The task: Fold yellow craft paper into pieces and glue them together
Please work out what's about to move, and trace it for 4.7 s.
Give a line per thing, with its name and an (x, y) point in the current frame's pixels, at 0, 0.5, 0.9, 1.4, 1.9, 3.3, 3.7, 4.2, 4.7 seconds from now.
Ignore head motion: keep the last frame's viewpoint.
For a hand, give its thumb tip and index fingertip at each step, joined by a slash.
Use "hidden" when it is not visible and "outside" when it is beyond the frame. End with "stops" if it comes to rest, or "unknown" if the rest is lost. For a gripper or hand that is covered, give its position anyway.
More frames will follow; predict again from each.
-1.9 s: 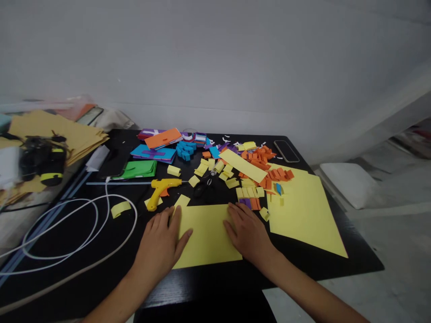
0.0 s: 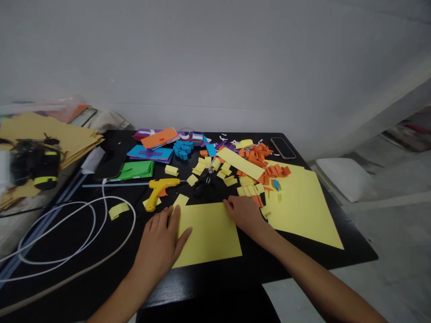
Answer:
yellow paper sheet: (202, 235) (202, 234) (202, 235) (203, 245) stops
left hand: (189, 228)/(179, 207) (189, 228)/(179, 207) (188, 226)/(179, 204) (204, 208)/(197, 220) (187, 210)/(179, 225) (167, 214)/(159, 232) stops
right hand: (226, 200)/(230, 207) (231, 199)/(234, 205) (222, 200)/(226, 206) (209, 223)/(211, 221) (209, 224)/(212, 220) (200, 225)/(190, 213) (222, 220)/(213, 209) (235, 217)/(228, 206) (235, 241)/(224, 211)

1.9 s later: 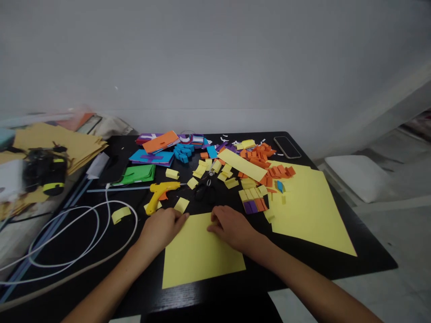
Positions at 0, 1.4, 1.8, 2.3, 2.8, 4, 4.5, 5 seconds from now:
yellow paper sheet: (203, 248) (201, 248) (202, 248) (203, 247) (203, 247) (202, 248) (200, 250) (199, 264)
left hand: (187, 213)/(180, 229) (168, 217)/(160, 236) (168, 218)/(159, 236) (168, 217)/(159, 237) (167, 216)/(161, 236) (168, 227)/(172, 224) (169, 228)/(172, 225) (172, 224)/(176, 226)
right hand: (210, 228)/(213, 224) (201, 229)/(191, 216) (223, 224)/(214, 212) (237, 220)/(230, 209) (237, 245)/(225, 214) (229, 243)/(223, 232) (220, 301)/(204, 255) (214, 297)/(210, 293)

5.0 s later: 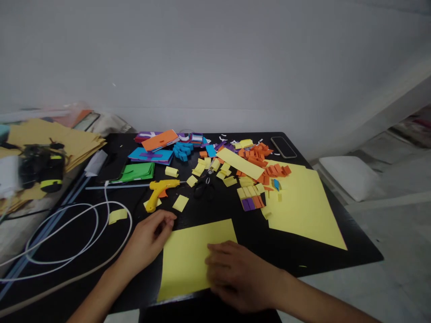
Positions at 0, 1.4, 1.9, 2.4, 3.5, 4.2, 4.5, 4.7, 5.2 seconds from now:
yellow paper sheet: (199, 258) (200, 235) (203, 216) (198, 200) (210, 220) (208, 255) (200, 255) (195, 250) (190, 257)
left hand: (172, 221)/(175, 222) (189, 223)/(193, 215) (186, 210)/(187, 207) (173, 194)/(149, 177) (166, 208)/(171, 210) (192, 218)/(191, 225) (185, 213)/(176, 227) (175, 212)/(167, 228) (190, 219)/(186, 230)
right hand: (213, 289)/(209, 286) (216, 211)/(219, 212) (233, 184)/(240, 166) (227, 187)/(239, 175) (236, 195)/(236, 199) (194, 219)/(194, 224) (205, 222)/(206, 226) (217, 219)/(217, 223) (212, 215)/(213, 218)

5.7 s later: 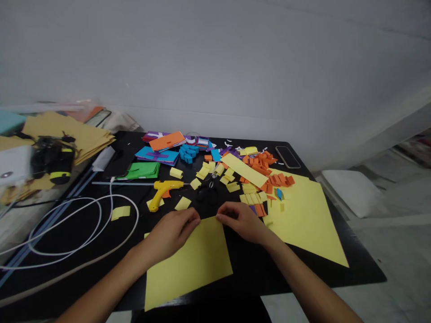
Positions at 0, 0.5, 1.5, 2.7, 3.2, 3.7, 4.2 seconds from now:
yellow paper sheet: (190, 261) (204, 244) (194, 266) (196, 271) (209, 272) (206, 270) (211, 271)
left hand: (200, 219)/(195, 228) (166, 223)/(162, 233) (207, 218)/(214, 205) (198, 207)/(200, 215) (202, 214)/(198, 222) (196, 213)/(198, 216) (201, 214)/(199, 216)
right hand: (217, 217)/(218, 220) (232, 205)/(233, 208) (211, 216)/(215, 209) (204, 224)/(204, 220) (205, 223)/(204, 221) (207, 216)/(202, 215) (207, 217)/(202, 215)

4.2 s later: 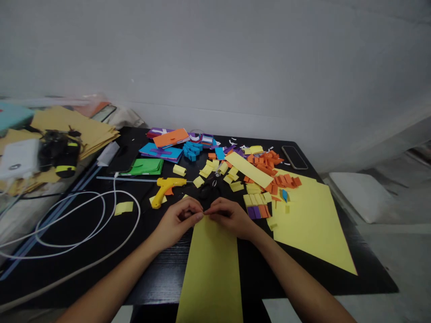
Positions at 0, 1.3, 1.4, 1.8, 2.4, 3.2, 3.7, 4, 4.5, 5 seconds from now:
yellow paper sheet: (212, 271) (213, 279) (211, 279) (213, 264) (201, 270) (199, 272) stops
left hand: (203, 213)/(202, 215) (203, 214)/(212, 214) (199, 213)/(216, 214) (199, 213)/(191, 226) (193, 229)/(198, 218) (195, 250)/(200, 222) stops
right hand: (210, 216)/(204, 214) (202, 234)/(197, 235) (202, 233)/(196, 230) (214, 218)/(213, 211) (209, 240)/(201, 223) (211, 246)/(200, 221) stops

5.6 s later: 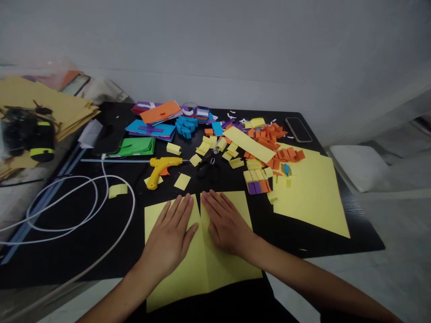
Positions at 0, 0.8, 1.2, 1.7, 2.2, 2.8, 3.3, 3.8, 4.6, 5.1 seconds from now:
yellow paper sheet: (203, 248) (180, 236) (177, 233) (175, 233) (171, 234) (173, 242) (177, 159) (183, 163) (195, 170) (188, 175)
yellow paper half sheet: hidden (229, 219) (229, 219) (233, 219) (234, 219) (249, 219) (255, 222) stops
left hand: (195, 225)/(196, 198) (197, 212)/(193, 194) (198, 232)/(188, 202) (195, 235)/(185, 203) (192, 236)/(183, 204) (191, 253)/(187, 215) (160, 149)/(175, 142) unknown
right hand: (212, 222)/(200, 198) (210, 223)/(208, 199) (212, 221)/(209, 198) (215, 221)/(212, 196) (218, 222)/(213, 198) (229, 203)/(221, 199) (218, 146)/(210, 136) (229, 129)/(228, 124) (223, 133)/(228, 130) (220, 140)/(222, 134)

